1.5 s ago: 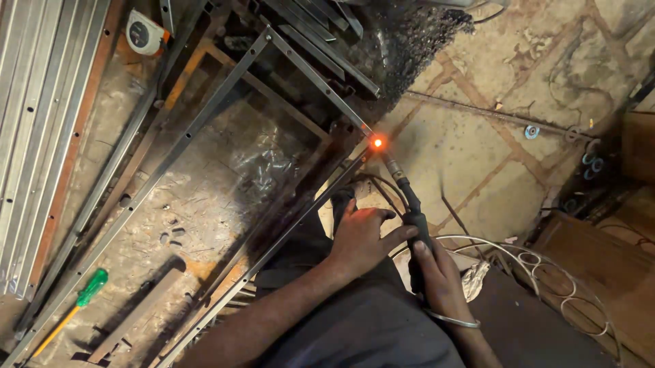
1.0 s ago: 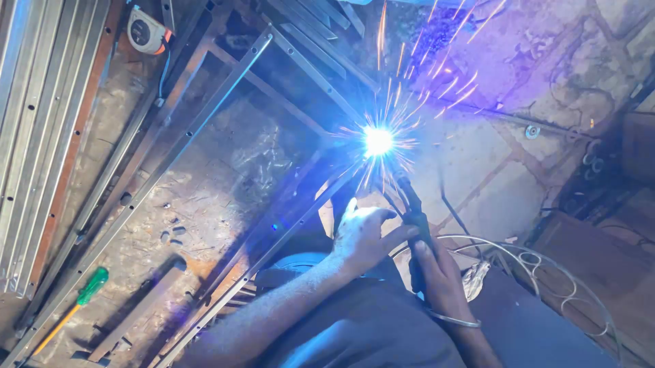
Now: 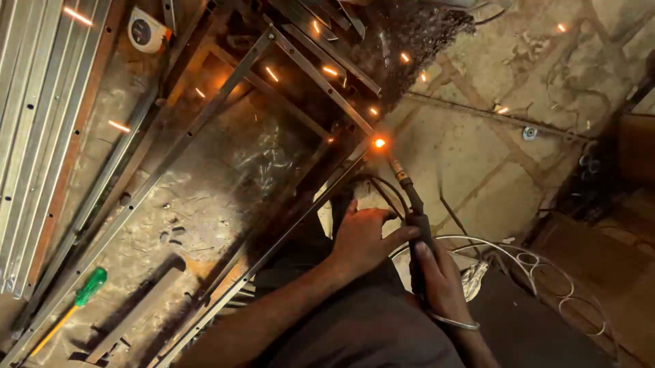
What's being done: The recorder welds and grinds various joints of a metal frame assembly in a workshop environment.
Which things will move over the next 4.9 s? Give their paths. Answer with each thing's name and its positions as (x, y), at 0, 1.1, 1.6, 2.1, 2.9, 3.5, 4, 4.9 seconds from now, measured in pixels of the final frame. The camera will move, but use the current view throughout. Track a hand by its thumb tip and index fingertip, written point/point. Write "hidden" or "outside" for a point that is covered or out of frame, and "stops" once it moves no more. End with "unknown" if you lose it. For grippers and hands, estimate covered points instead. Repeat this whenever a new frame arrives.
right hand: (422, 244)/(413, 251) (417, 242)/(404, 243) (417, 242)/(405, 236) (419, 242)/(406, 239) (419, 241)/(407, 240) (421, 242)/(410, 240) (423, 241)/(410, 238) (424, 242)/(415, 253)

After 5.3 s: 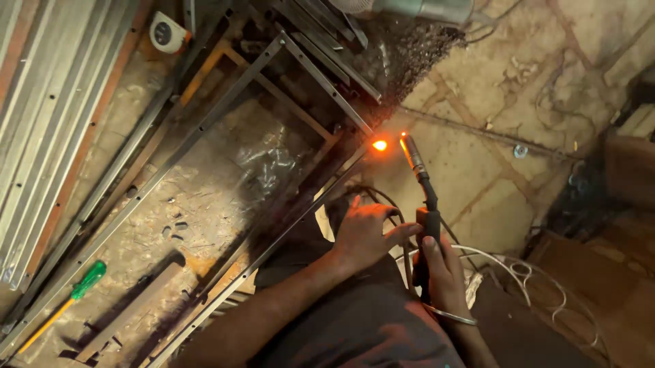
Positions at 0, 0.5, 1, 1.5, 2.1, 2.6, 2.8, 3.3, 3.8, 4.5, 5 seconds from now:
black welding torch: (429, 210) (381, 183) (347, 112) (339, 98) (335, 96) (341, 96) (337, 94) stops
left hand: (416, 232)/(396, 216) (315, 160)/(313, 151) (337, 112)/(309, 101) (334, 113)/(322, 109) (322, 104)/(317, 101) (325, 108)/(319, 100) (316, 100)/(317, 93) (326, 108)/(317, 101) (324, 107)/(318, 99) stops
right hand: (430, 237)/(415, 235) (391, 216)/(384, 214) (355, 141)/(355, 159) (347, 127)/(345, 142) (342, 122)/(342, 139) (349, 123)/(347, 139) (345, 123)/(341, 137) (343, 121)/(338, 137) (343, 124)/(341, 138) (341, 121)/(339, 137) (341, 125)/(341, 144)

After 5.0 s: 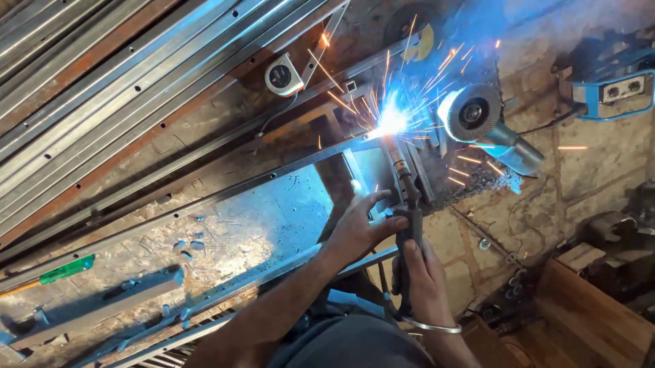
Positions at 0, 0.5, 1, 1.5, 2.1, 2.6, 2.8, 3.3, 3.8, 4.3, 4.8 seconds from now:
black welding torch: (411, 209) (410, 212) (422, 222) (374, 325) outside outside outside outside outside outside outside
left hand: (405, 227)/(387, 191) (404, 228)/(386, 192) (400, 228)/(385, 193) (324, 277)/(307, 244) outside outside outside outside outside outside outside
right hand: (412, 241)/(400, 250) (410, 244)/(397, 251) (419, 254)/(406, 252) (376, 356)/(369, 350) outside outside outside outside outside outside outside

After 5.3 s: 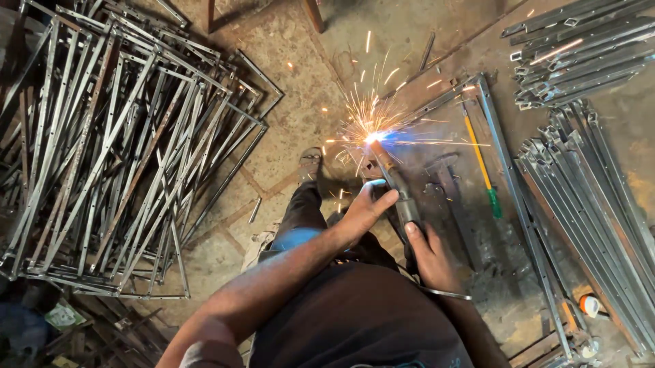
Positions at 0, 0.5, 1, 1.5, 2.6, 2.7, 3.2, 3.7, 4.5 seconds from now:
black welding torch: (405, 202) (407, 203) (409, 204) (408, 203) (507, 163) (517, 145) (502, 131) (499, 125) (497, 128)
small dark welding glass: (378, 190) (379, 191) (379, 192) (378, 192) (453, 144) (457, 133) (452, 128) (460, 113) (453, 122)
left hand: (394, 193)/(390, 184) (396, 194)/(389, 184) (398, 194)/(381, 177) (398, 195)/(394, 188) (489, 148)/(444, 129) (492, 140)/(446, 122) (482, 135)/(445, 121) (492, 116)/(454, 119) (481, 130)/(441, 124)
right hand: (412, 227)/(427, 222) (413, 227)/(418, 224) (415, 228)/(426, 225) (413, 228)/(419, 227) (508, 186)/(484, 194) (515, 167)/(493, 180) (503, 150)/(484, 166) (500, 141)/(480, 157) (499, 146)/(481, 159)

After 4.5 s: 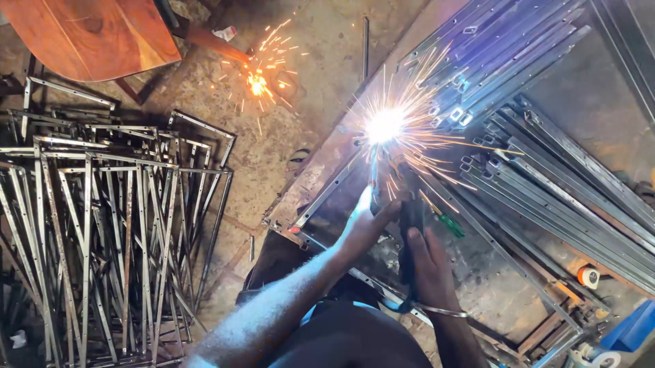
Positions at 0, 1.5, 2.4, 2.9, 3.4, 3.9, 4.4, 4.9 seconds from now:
black welding torch: (411, 202) (412, 204) (413, 206) (415, 208) (410, 206) (458, 301) outside outside
small dark welding glass: (375, 190) (369, 198) (375, 196) (375, 200) (374, 204) (372, 207) (443, 313) (470, 318)
left hand: (398, 205)/(368, 184) (397, 206)/(374, 185) (397, 208)/(372, 181) (399, 211)/(372, 183) (396, 208)/(373, 188) (396, 212)/(387, 194) (464, 332)/(450, 290) (482, 336)/(474, 299)
right hand: (414, 230)/(405, 238) (414, 232)/(405, 245) (416, 233)/(406, 248) (416, 235)/(406, 244) (412, 231)/(404, 243) (462, 332)/(449, 334) outside outside

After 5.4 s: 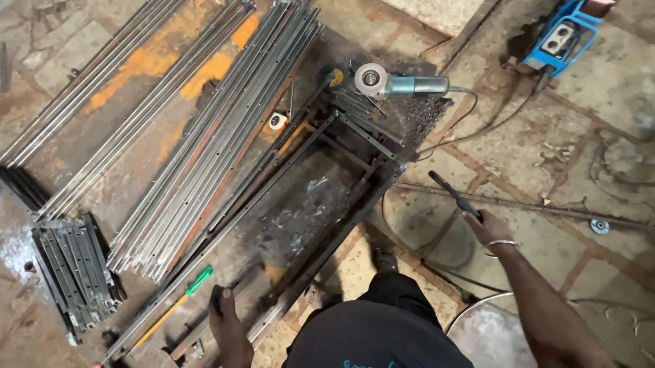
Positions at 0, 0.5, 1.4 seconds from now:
black welding torch: (461, 201) (454, 176) (447, 182)
small dark welding glass: (217, 303) (262, 289) (285, 300)
left hand: (226, 293)/(220, 287) (271, 277)/(258, 276) (292, 287)/(280, 285)
right hand: (462, 214)/(474, 218) (459, 187)/(467, 190) (456, 194)/(462, 192)

